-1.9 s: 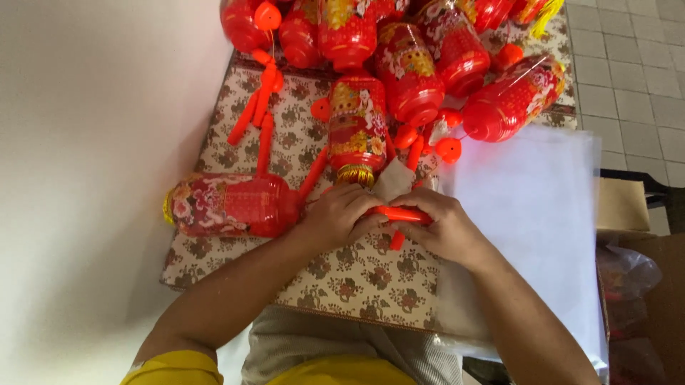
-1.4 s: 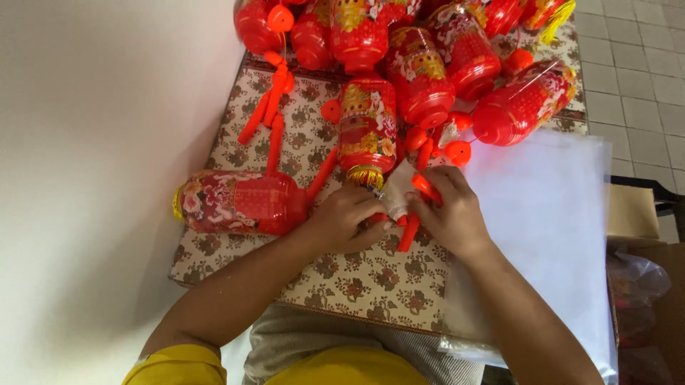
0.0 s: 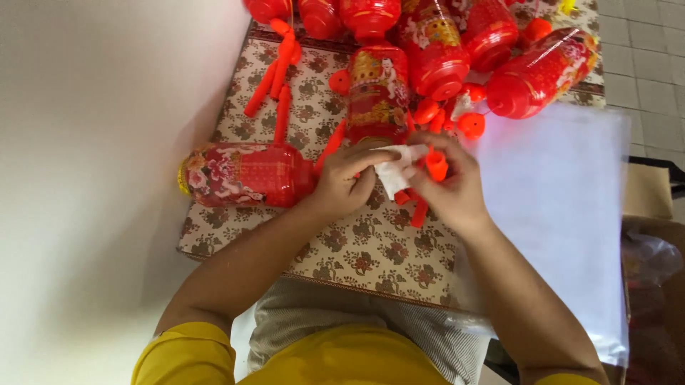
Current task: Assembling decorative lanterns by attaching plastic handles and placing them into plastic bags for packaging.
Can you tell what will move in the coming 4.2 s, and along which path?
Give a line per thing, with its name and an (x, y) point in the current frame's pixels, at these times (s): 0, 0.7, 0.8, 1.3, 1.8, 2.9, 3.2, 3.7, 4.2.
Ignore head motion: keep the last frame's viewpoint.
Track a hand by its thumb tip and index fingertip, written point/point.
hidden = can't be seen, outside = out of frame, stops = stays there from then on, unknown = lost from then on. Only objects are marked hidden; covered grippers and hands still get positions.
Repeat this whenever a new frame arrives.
orange-red plastic handle tube: (436, 165) (402, 167) (410, 158) (409, 160) (390, 171) (393, 184) (413, 173) (400, 181) (401, 179)
white tissue: (396, 168) (394, 147) (397, 149) (406, 151) (393, 168) (392, 177) stops
left hand: (369, 159)/(398, 155) (373, 158)/(383, 138) (373, 167)/(392, 147) (382, 171)/(397, 143) (389, 171)/(398, 152) (395, 176)/(402, 168) (395, 184)/(400, 173) (397, 183)/(401, 171) (400, 179)/(402, 169)
right hand: (409, 160)/(413, 136) (399, 181)/(390, 165) (413, 172)/(395, 170) (395, 179)/(408, 164) (403, 183)/(408, 184) (409, 174)/(402, 155) (438, 162)/(427, 145) (413, 172)/(406, 153) (406, 174)/(396, 154)

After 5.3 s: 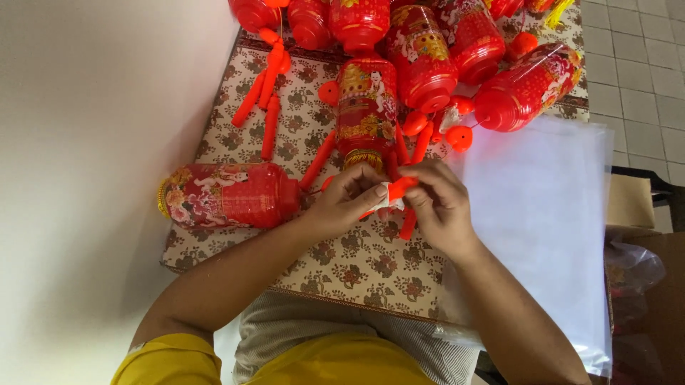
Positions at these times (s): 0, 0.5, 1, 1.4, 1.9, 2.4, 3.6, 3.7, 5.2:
orange-red plastic handle tube: (395, 191) (410, 179) (396, 174) (412, 181) (407, 194) (400, 193) (390, 197) (393, 196) (399, 194)
white tissue: (383, 197) (384, 197) (380, 187) (382, 176) (374, 174) (369, 182) (361, 173) (362, 173) (377, 197)
left hand: (385, 192)/(391, 190) (384, 192)/(389, 190) (382, 190)/(380, 178) (377, 182)/(377, 171) (372, 173)/(376, 156) (370, 180)/(383, 174) (368, 174)/(365, 157) (367, 171)/(368, 153) (387, 195)/(390, 194)
right hand: (412, 185)/(405, 168) (439, 170)/(424, 159) (420, 178)/(415, 162) (435, 175)/(415, 166) (416, 192)/(390, 171) (407, 190)/(382, 176) (384, 199)/(376, 188) (384, 198)/(379, 188) (401, 191)/(385, 181)

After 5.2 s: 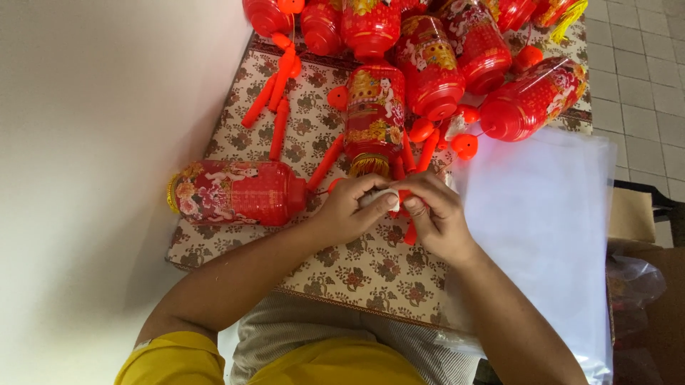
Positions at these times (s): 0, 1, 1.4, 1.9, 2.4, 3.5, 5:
orange-red plastic handle tube: (406, 197) (419, 186) (407, 192) (422, 181) (407, 195) (414, 190) (402, 190)
white tissue: (383, 199) (384, 194) (382, 195) (379, 189) (383, 195) (385, 196) (393, 182)
left hand: (394, 197)/(397, 197) (394, 194)/(394, 191) (389, 193)/(394, 197) (387, 190)/(391, 189) (390, 195)/(397, 196) (392, 200)/(398, 196) (385, 189)/(409, 171)
right hand: (408, 194)/(392, 183) (442, 181)/(434, 173) (416, 189)/(410, 178) (448, 180)/(443, 169) (407, 192)/(404, 182) (415, 192)/(420, 176) (390, 198)/(401, 188)

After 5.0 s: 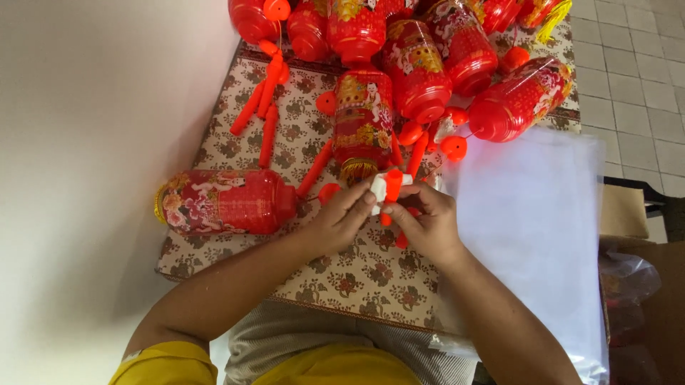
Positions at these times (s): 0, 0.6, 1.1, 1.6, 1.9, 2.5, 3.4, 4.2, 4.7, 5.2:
orange-red plastic handle tube: (391, 195) (391, 191) (385, 192) (391, 181) (389, 179) (396, 177) (397, 179) (394, 184) (387, 180) (387, 179)
white tissue: (381, 187) (378, 184) (369, 188) (369, 181) (384, 184) (380, 180) (366, 162) (371, 183) stops
left hand: (373, 194)/(397, 175) (374, 191)/(376, 182) (380, 195)/(378, 188) (367, 187)/(371, 176) (378, 195)/(397, 188) (370, 188)/(389, 180) (362, 176)/(375, 161) (372, 189)/(380, 174) (375, 187)/(379, 175) (370, 184)/(376, 173)
right hand: (379, 203)/(390, 192) (382, 199)/(388, 189) (373, 206)/(383, 188) (388, 192)/(391, 183) (398, 189)/(392, 186) (408, 189)/(395, 182) (409, 189)/(393, 177) (400, 193)/(392, 179) (386, 193)/(385, 173) (394, 203)/(407, 156)

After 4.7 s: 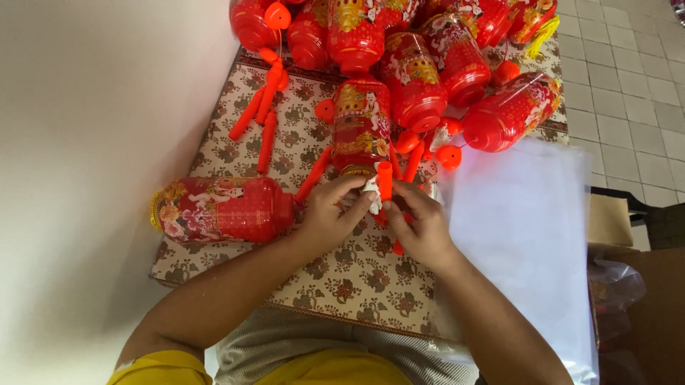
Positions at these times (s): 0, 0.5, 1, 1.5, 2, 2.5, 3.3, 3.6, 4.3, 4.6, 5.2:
orange-red plastic handle tube: (385, 187) (385, 186) (390, 184) (388, 184) (388, 188) (391, 193) (382, 207) (369, 214) (376, 211) (385, 193) (395, 202)
left hand: (374, 193)/(377, 182) (369, 191)/(374, 180) (380, 204)/(380, 183) (378, 201)/(379, 176) (365, 196)/(374, 173) (375, 197)/(385, 186) (371, 197)/(381, 208) (368, 195)/(389, 205) (371, 197)/(392, 206) (370, 198)/(387, 193) (366, 191)/(378, 181)
right hand: (383, 200)/(383, 180) (391, 209)/(404, 164) (391, 214)/(396, 174) (386, 214)/(401, 168) (385, 211)/(409, 164) (377, 211)/(380, 192) (392, 201)/(392, 195) (389, 201)/(385, 198) (399, 198)/(392, 192) (398, 197)/(404, 174) (396, 207)/(402, 185)

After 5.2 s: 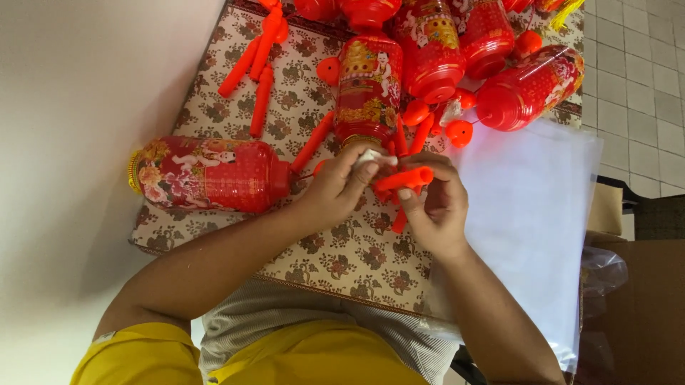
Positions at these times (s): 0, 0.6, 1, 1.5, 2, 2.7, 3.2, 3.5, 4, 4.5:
orange-red plastic handle tube: (404, 180) (402, 172) (392, 178) (399, 177) (397, 177) (396, 183) (401, 173) (405, 170) (391, 187) (398, 178)
white tissue: (370, 158) (368, 159) (360, 157) (360, 166) (364, 168) (360, 173) (357, 162) (359, 160) (363, 166) (377, 173)
left hand: (373, 166)/(386, 155) (367, 160)/(383, 142) (367, 157)/(379, 146) (370, 169)/(374, 158) (378, 172)/(380, 159) (383, 178)/(382, 172) (376, 171)/(379, 156) (371, 169)/(378, 156) (372, 165)/(388, 157) (379, 175)/(399, 157)
right hand: (404, 185)/(413, 161) (404, 181)/(397, 159) (392, 185)/(384, 165) (395, 181)/(388, 166) (391, 179)/(387, 163) (383, 187)/(379, 169) (395, 178)/(389, 158) (409, 178)/(400, 160) (383, 190)/(386, 172) (390, 181)/(396, 161)

